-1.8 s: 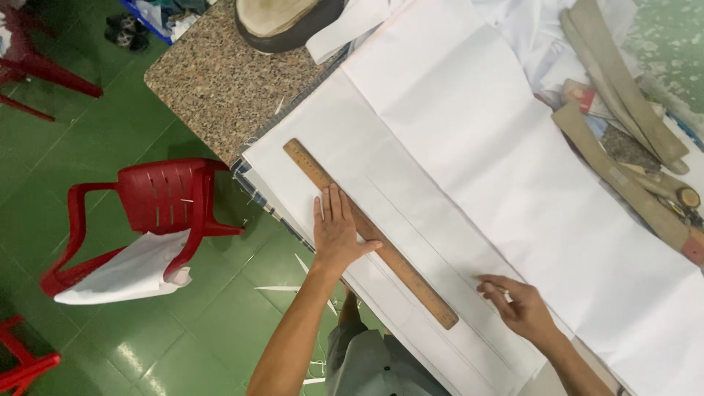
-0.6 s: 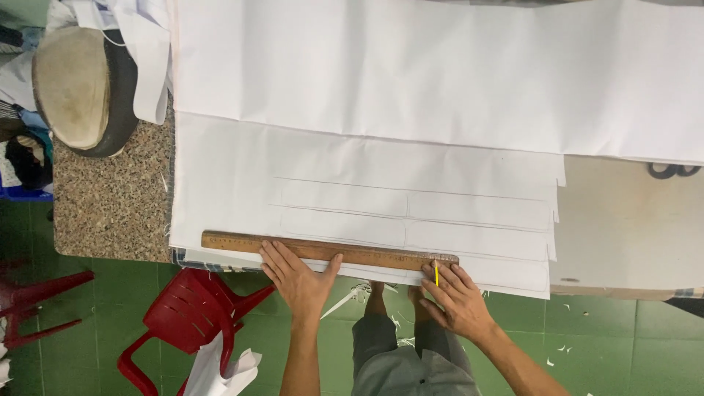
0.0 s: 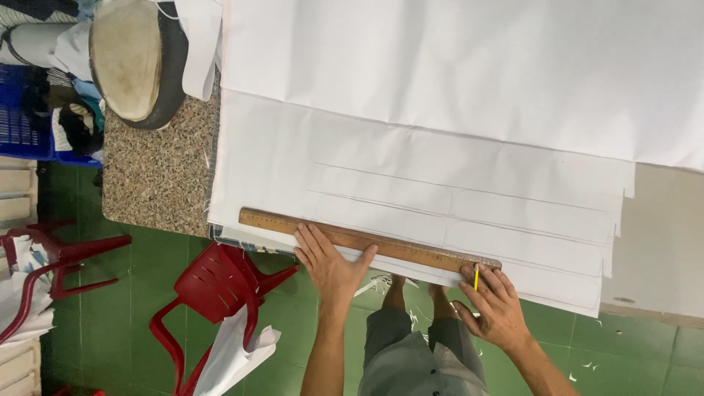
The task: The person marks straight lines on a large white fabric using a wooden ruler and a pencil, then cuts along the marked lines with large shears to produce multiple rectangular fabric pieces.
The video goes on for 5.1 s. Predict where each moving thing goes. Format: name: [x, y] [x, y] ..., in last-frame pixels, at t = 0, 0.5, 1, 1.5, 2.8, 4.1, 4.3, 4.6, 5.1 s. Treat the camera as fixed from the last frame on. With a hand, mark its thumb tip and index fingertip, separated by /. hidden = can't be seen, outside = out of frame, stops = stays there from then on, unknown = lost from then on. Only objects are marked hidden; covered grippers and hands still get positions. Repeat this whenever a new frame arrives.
long wooden ruler: [370, 242] [370, 242] [368, 241] [365, 241] [360, 235] [509, 272] stops
yellow pencil: [476, 277] [476, 279] [476, 278] [488, 272] [325, 212] [652, 297] stops
left hand: [378, 247]/[307, 225] [379, 247]/[307, 224] [378, 248]/[309, 224] [380, 246]/[308, 223] [379, 242]/[314, 218] [528, 277]/[452, 255] stops
right hand: [454, 303]/[460, 284] [454, 302]/[460, 285] [455, 305]/[460, 284] [481, 291]/[472, 282] [324, 223]/[339, 218] [648, 311]/[643, 309] [646, 310]/[641, 308] stops

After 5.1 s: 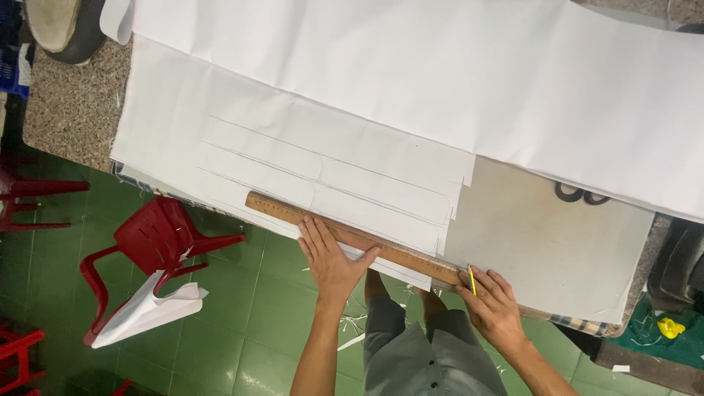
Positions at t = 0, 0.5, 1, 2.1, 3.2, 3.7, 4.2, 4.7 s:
long wooden ruler: [362, 240] [363, 240] [377, 243] [368, 239] [380, 31] outside stops
yellow pencil: [473, 282] [473, 279] [454, 245] [509, 253] [541, 242] [454, 46] outside outside
large black shears: [582, 192] [582, 192] [582, 192] [582, 192] [582, 192] [582, 192] [570, 198] [556, 207]
left hand: [380, 249]/[313, 218] [380, 248]/[314, 216] [380, 249]/[318, 216] [382, 251]/[319, 219] [333, 30]/[344, 20] [364, 106]/[365, 72] [346, 135]/[341, 99] [351, 135]/[346, 101]
right hand: [465, 290]/[458, 287] [465, 289]/[459, 286] [434, 252]/[435, 246] [494, 260]/[484, 254] [543, 260]/[555, 251] [430, 56]/[465, 50] [570, 208]/[596, 204] [532, 225]/[562, 227]

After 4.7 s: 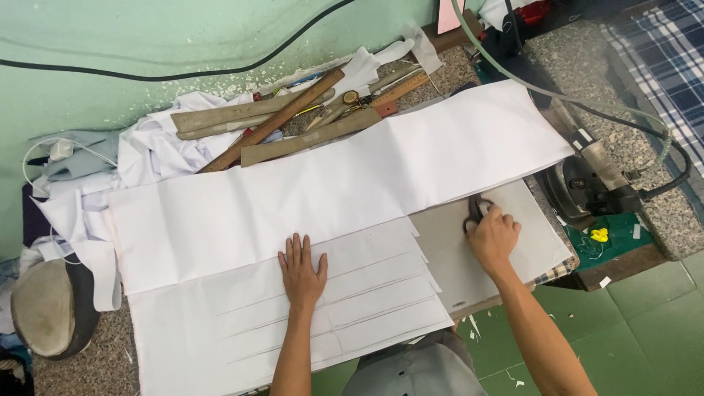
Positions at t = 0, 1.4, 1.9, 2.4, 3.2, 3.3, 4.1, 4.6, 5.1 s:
large black shears: [476, 209] [440, 269] [458, 248] [473, 231] [454, 242] [453, 242] [430, 249] stops
left hand: [325, 255]/[307, 237] [297, 299]/[266, 303] [459, 270]/[445, 263] [391, 277]/[365, 283] [389, 277]/[363, 282] [389, 277]/[363, 282] [389, 278]/[362, 284] [355, 284]/[330, 283] [354, 284]/[330, 283]
right hand: [475, 229]/[490, 218] [462, 298]/[445, 290] unknown

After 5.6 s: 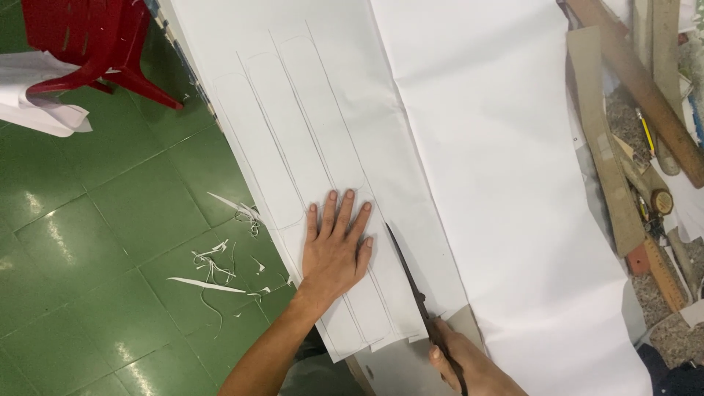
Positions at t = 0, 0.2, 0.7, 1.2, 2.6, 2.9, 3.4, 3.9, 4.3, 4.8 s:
large black shears: [421, 301] [419, 297] [421, 297] [410, 272] [398, 248] [404, 251] [409, 258] [451, 317] [441, 331] [304, 309]
left hand: [371, 239]/[368, 202] [373, 239]/[369, 203] [375, 240]/[370, 203] [371, 240]/[358, 200] [352, 180]/[342, 140] [350, 179]/[340, 139] [350, 178]/[342, 139] [349, 179]/[340, 139] [360, 172]/[368, 129] [340, 172]/[361, 145]
right hand: [431, 344]/[417, 353] [426, 342]/[406, 315] [427, 338]/[423, 313] [417, 314]/[407, 311] [398, 286]/[399, 291] [409, 289]/[396, 285] [419, 295]/[409, 302] [444, 362]/[444, 351] [419, 370]/[421, 365] [257, 333]/[253, 321]

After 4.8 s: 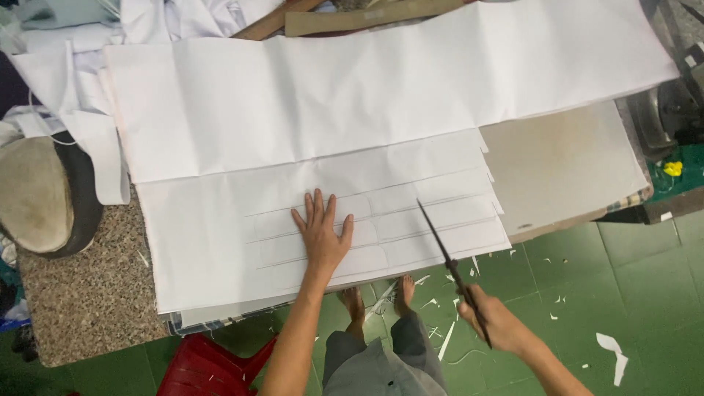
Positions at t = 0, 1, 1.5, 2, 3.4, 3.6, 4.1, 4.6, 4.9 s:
large black shears: [452, 266] [466, 308] [502, 188] [558, 175] [535, 205] [516, 209] [502, 211] [502, 210] [471, 221]
left hand: [350, 216]/[334, 197] [358, 241]/[341, 215] [380, 220]/[342, 215] [483, 225]/[459, 217] [450, 235]/[417, 243] [449, 238]/[419, 244] [409, 242]/[380, 245] [409, 243]/[379, 245] [407, 247]/[380, 245]
right hand: [460, 306]/[454, 308] [479, 356]/[465, 342] [537, 212]/[536, 214] [588, 173]/[579, 172] [572, 213]/[577, 212] [554, 215]/[542, 212] [538, 219]/[535, 217] [534, 218]/[537, 216] [500, 237]/[491, 225]

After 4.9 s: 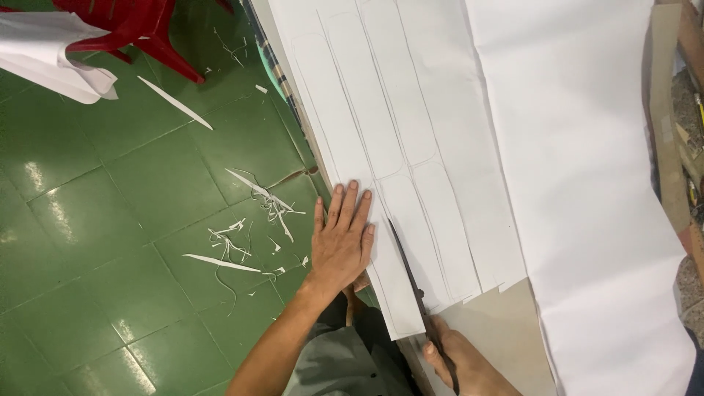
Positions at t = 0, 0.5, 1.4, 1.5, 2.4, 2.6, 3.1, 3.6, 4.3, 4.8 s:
large black shears: [419, 296] [421, 297] [406, 255] [403, 252] [400, 241] [399, 240] [387, 203] [375, 179] [370, 166] [373, 167]
left hand: [372, 225]/[368, 191] [372, 225]/[368, 192] [371, 229]/[362, 191] [364, 213]/[355, 182] [348, 147]/[341, 110] [346, 146]/[341, 110] [344, 144]/[333, 107] [341, 144]/[330, 106] [319, 74]/[318, 37] [320, 72]/[319, 37]
right hand: [420, 337]/[412, 316] [421, 335]/[412, 321] [408, 298]/[404, 296] [400, 294]/[397, 293] [397, 274]/[394, 272] [395, 272]/[393, 288] [384, 237]/[385, 251] [374, 216]/[377, 237] [360, 187]/[380, 198] [365, 194]/[369, 219]

